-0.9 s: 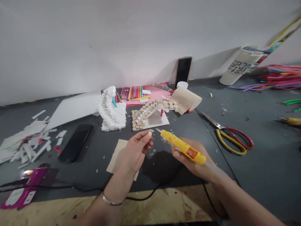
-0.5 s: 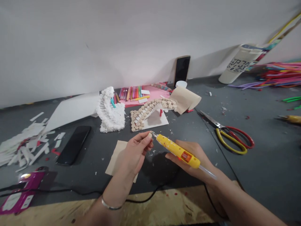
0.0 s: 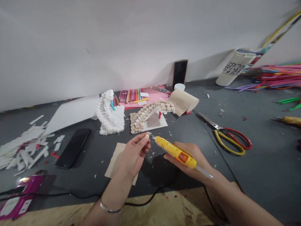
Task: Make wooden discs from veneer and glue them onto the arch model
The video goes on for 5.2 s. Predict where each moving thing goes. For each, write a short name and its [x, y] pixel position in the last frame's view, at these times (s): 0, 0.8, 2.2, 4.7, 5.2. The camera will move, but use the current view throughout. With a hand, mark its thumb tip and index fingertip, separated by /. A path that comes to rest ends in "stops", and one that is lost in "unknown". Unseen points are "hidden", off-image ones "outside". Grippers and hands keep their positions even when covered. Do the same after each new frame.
yellow hot glue gun: [175, 152] [201, 140] [192, 139] [195, 131] [195, 131]
small beige rolled disc: [148, 136] [152, 138] [155, 144] stops
left hand: [149, 137]/[148, 135] [154, 142]/[152, 136] [159, 146]/[154, 143] [155, 144]/[153, 143] [153, 145]/[153, 144]
right hand: [165, 154]/[178, 158] [185, 146]/[196, 148] [188, 151]/[188, 134] unknown

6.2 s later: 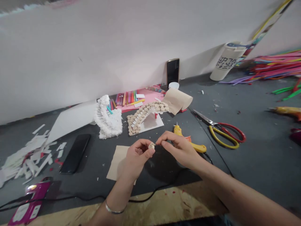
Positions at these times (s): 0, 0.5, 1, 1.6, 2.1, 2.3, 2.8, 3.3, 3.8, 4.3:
small beige rolled disc: [152, 146] [152, 145] [151, 144] [154, 145] [156, 146] [155, 146] [151, 142] [149, 141] [148, 142] [146, 141]
left hand: [154, 149]/[152, 146] [154, 148]/[152, 146] [152, 146]/[149, 143] [155, 148]/[153, 144] [157, 148]/[155, 145] [156, 148]/[155, 144] [153, 144]/[150, 140] [152, 143]/[148, 142] [150, 144]/[146, 142] [146, 143]/[144, 142]
right hand: [163, 142]/[158, 145] [163, 142]/[158, 145] [161, 145]/[154, 145] [166, 137]/[160, 139] [166, 141]/[158, 144] [168, 139]/[161, 142] [164, 135]/[171, 139] [161, 139]/[166, 144] [152, 146]/[153, 147] [146, 142]/[150, 145]

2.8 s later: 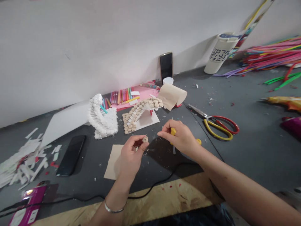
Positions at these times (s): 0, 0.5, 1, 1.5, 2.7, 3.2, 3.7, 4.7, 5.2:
yellow hot glue gun: [174, 131] [174, 131] [174, 131] [174, 131] [174, 131] [173, 134] [167, 150] [168, 160] [180, 134]
small beige rolled disc: [145, 139] [144, 139] [142, 140] [140, 139] [137, 139] [130, 136] [139, 135] stops
left hand: [148, 141]/[145, 138] [146, 141]/[143, 139] [144, 142]/[140, 140] [140, 141]/[139, 140] [138, 141]/[136, 139] [131, 137]/[131, 139] [139, 136]/[138, 140] [140, 138]/[140, 142] unknown
right hand: [158, 132]/[165, 135] [156, 136]/[161, 141] [146, 143]/[148, 144] [140, 140]/[144, 143] [147, 137]/[150, 142] [183, 145]/[179, 135] [161, 162]/[172, 166] [156, 165]/[175, 171] [174, 143]/[184, 142]

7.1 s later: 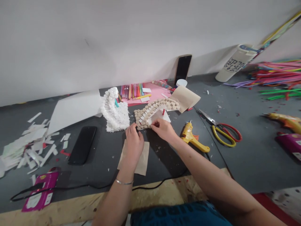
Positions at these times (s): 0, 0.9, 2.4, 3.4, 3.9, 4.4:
right hand: [152, 126]/[153, 126] [151, 128]/[152, 127] [151, 127]/[151, 127] [152, 126]/[152, 126] [152, 127]/[152, 126] [162, 125]/[159, 124]

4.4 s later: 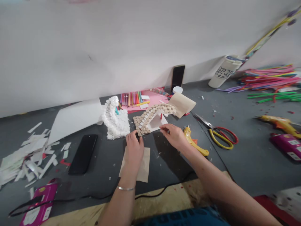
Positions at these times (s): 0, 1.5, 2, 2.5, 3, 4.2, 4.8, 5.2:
left hand: [139, 137]/[138, 131] [140, 137]/[139, 129] [142, 137]/[140, 130] [142, 137]/[140, 130] [142, 137]/[141, 130] [138, 134]/[136, 135] [149, 149]/[157, 146] [159, 153]/[160, 158]
right hand: [162, 131]/[159, 129] [153, 133]/[153, 130] [152, 131]/[154, 132] [151, 132]/[153, 131] [151, 132]/[153, 130] [197, 131]/[200, 136] [195, 139]/[194, 143] [195, 139]/[194, 142]

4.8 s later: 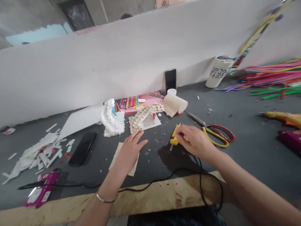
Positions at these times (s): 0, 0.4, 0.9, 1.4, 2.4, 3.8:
square beige sheet: [124, 159] [124, 159] [124, 159] [124, 159] [121, 154] [111, 153]
left hand: [137, 145]/[145, 143] [144, 147]/[145, 152] unknown
right hand: [178, 134]/[178, 138] [178, 134]/[178, 137] [184, 131]/[188, 139] [190, 126]/[190, 129] [177, 135]/[175, 134] [181, 133]/[179, 131]

